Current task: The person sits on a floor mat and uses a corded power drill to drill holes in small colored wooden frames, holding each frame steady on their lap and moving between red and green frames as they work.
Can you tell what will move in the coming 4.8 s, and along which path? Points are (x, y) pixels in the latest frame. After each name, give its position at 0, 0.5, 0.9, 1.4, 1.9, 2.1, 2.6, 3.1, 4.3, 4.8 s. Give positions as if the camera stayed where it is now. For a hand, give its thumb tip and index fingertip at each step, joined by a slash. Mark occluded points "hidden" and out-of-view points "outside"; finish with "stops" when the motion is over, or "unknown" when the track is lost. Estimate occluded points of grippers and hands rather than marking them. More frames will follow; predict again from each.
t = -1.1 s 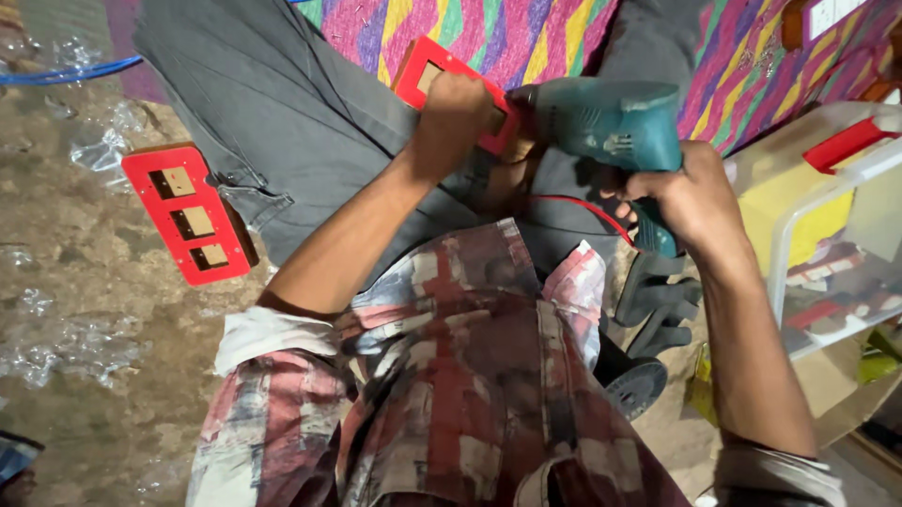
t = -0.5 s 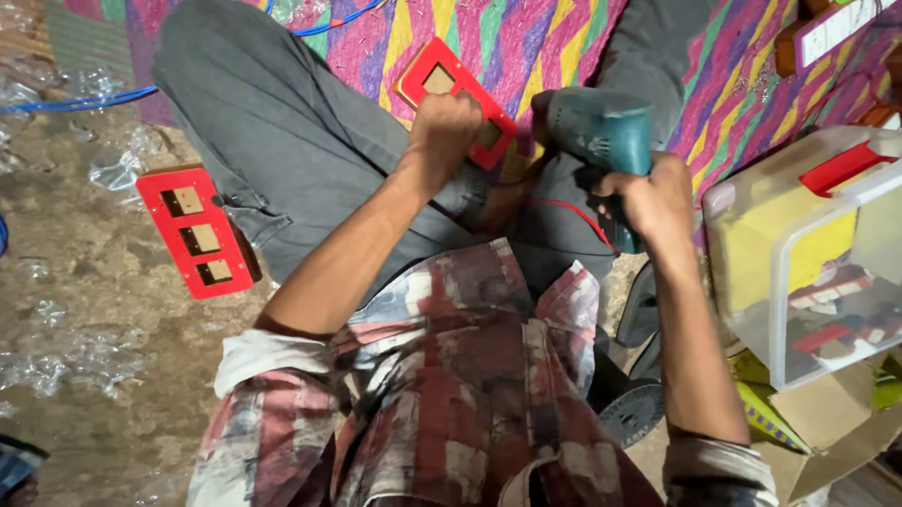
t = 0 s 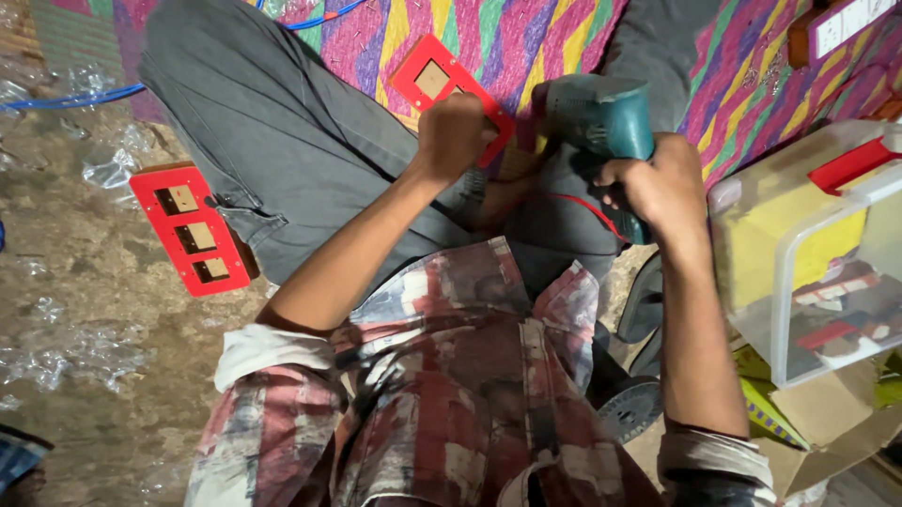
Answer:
teal corded power drill: (609, 127) (611, 129) (616, 136) (626, 140) (613, 171) (614, 172) (608, 176) (600, 183) (646, 182) (585, 162)
red three-slot faceplate: (452, 99) (454, 92) (468, 83) (469, 81) (470, 81) (470, 80) (470, 81) (472, 83) (479, 62) (476, 66)
shallow wooden box base: (447, 104) (454, 94) (459, 85) (461, 85) (464, 86) (464, 85) (464, 84) (465, 87) (470, 43) (470, 43)
left hand: (493, 139)/(473, 120) (491, 158)/(471, 111) (463, 143)/(470, 117) (467, 152)/(473, 137) (464, 161)/(474, 135) (465, 164)/(475, 150) (466, 161)/(475, 147) (465, 158)/(476, 136) (476, 107)/(475, 96) (472, 137)/(475, 100)
right hand: (609, 171)/(612, 176) (611, 175)/(609, 175) (615, 183)/(606, 180) (632, 191)/(618, 180) (630, 230)/(612, 216) (626, 236)/(610, 221) (622, 238)/(603, 223) (617, 240)/(613, 229) (644, 245)/(633, 220) (586, 207)/(578, 196)

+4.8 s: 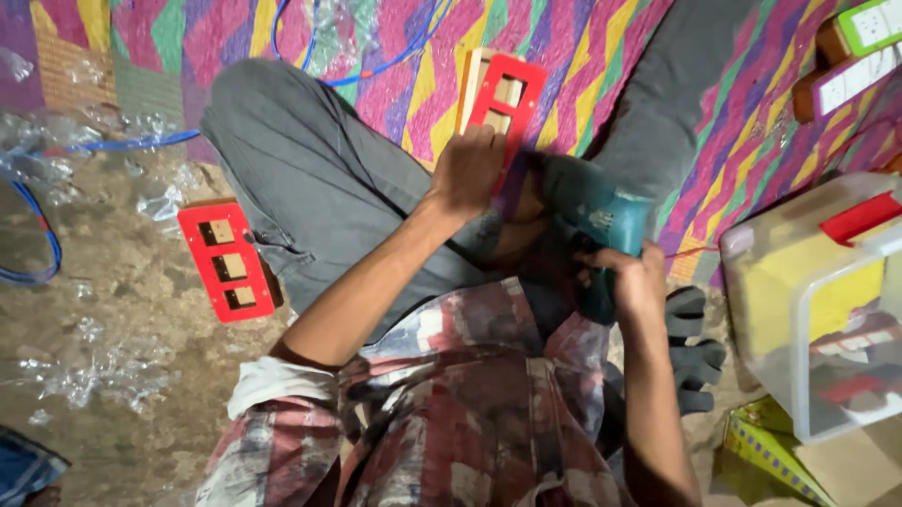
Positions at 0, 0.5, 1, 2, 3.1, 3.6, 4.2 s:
red three-slot faceplate: (496, 123) (512, 132) (497, 155) (483, 9) outside outside outside
left hand: (490, 185)/(494, 153) (499, 165)/(509, 156) (485, 164)/(490, 156) outside/(486, 6) outside outside outside

